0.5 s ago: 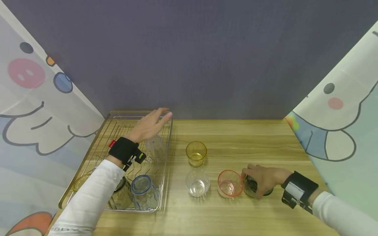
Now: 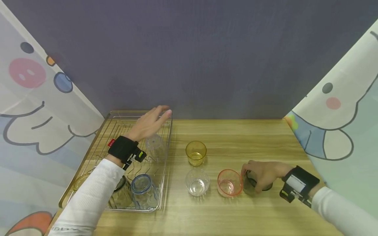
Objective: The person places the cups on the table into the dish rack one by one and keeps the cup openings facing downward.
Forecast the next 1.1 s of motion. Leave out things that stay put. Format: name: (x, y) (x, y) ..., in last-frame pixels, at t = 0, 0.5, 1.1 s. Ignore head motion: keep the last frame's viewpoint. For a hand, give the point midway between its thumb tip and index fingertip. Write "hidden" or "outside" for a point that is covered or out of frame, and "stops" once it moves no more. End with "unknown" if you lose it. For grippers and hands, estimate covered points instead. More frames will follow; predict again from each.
dark smoky glass cup: (257, 181) (259, 167) (244, 146)
left hand: (168, 110) (171, 104) (177, 100)
right hand: (254, 191) (254, 172) (242, 147)

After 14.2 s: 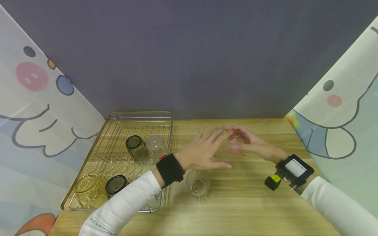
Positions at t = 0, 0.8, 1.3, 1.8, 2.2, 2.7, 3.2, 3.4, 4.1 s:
pink glass cup: (232, 144) (217, 139) (210, 139) (202, 136) (192, 130) (185, 124) (179, 117) (172, 113) (159, 112)
left hand: (233, 150) (217, 135) (201, 126) (193, 123) (183, 119) (176, 111) (169, 104) (165, 101) (153, 99)
right hand: (231, 139) (223, 134) (214, 131) (220, 123) (232, 117) (235, 111) (223, 109) (216, 111) (187, 124)

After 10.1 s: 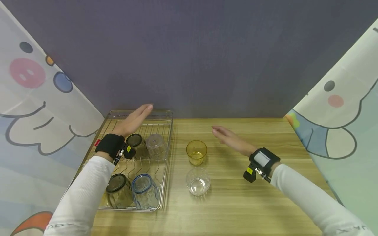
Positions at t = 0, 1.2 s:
left hand: (148, 105) (184, 112)
right hand: (213, 129) (190, 193)

